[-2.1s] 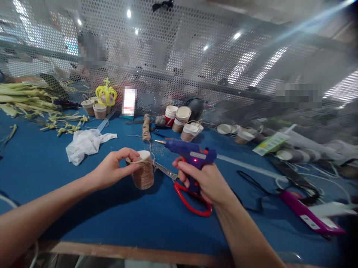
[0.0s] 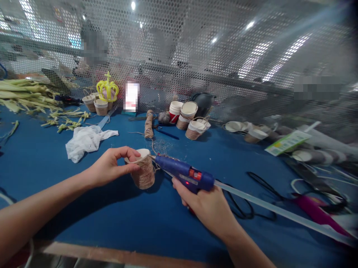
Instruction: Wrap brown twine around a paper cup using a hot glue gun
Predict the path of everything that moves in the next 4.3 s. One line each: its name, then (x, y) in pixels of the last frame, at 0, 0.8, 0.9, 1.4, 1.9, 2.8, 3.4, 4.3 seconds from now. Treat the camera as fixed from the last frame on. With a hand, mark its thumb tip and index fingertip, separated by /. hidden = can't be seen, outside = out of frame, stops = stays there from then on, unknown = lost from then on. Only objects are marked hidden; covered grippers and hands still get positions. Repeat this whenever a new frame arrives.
twine-wrapped paper cup: (143, 170) (144, 170) (144, 170) (144, 170) (138, 169) (137, 171) (139, 171) (139, 182)
blue hot glue gun: (187, 176) (186, 178) (185, 179) (189, 170) (196, 151) (193, 157) stops
left hand: (139, 165)/(131, 166) (139, 165)/(130, 167) (139, 166)/(130, 167) (138, 165)/(130, 167) (136, 163)/(128, 165) (136, 166)/(130, 167) (135, 167)/(134, 170) (134, 172)/(132, 173)
right hand: (173, 188)/(168, 188) (173, 186)/(169, 194) (173, 188)/(169, 193) (175, 174)/(179, 188) (188, 152)/(188, 157) (146, 170)/(150, 170) (155, 162)/(154, 166) (155, 167)/(158, 172)

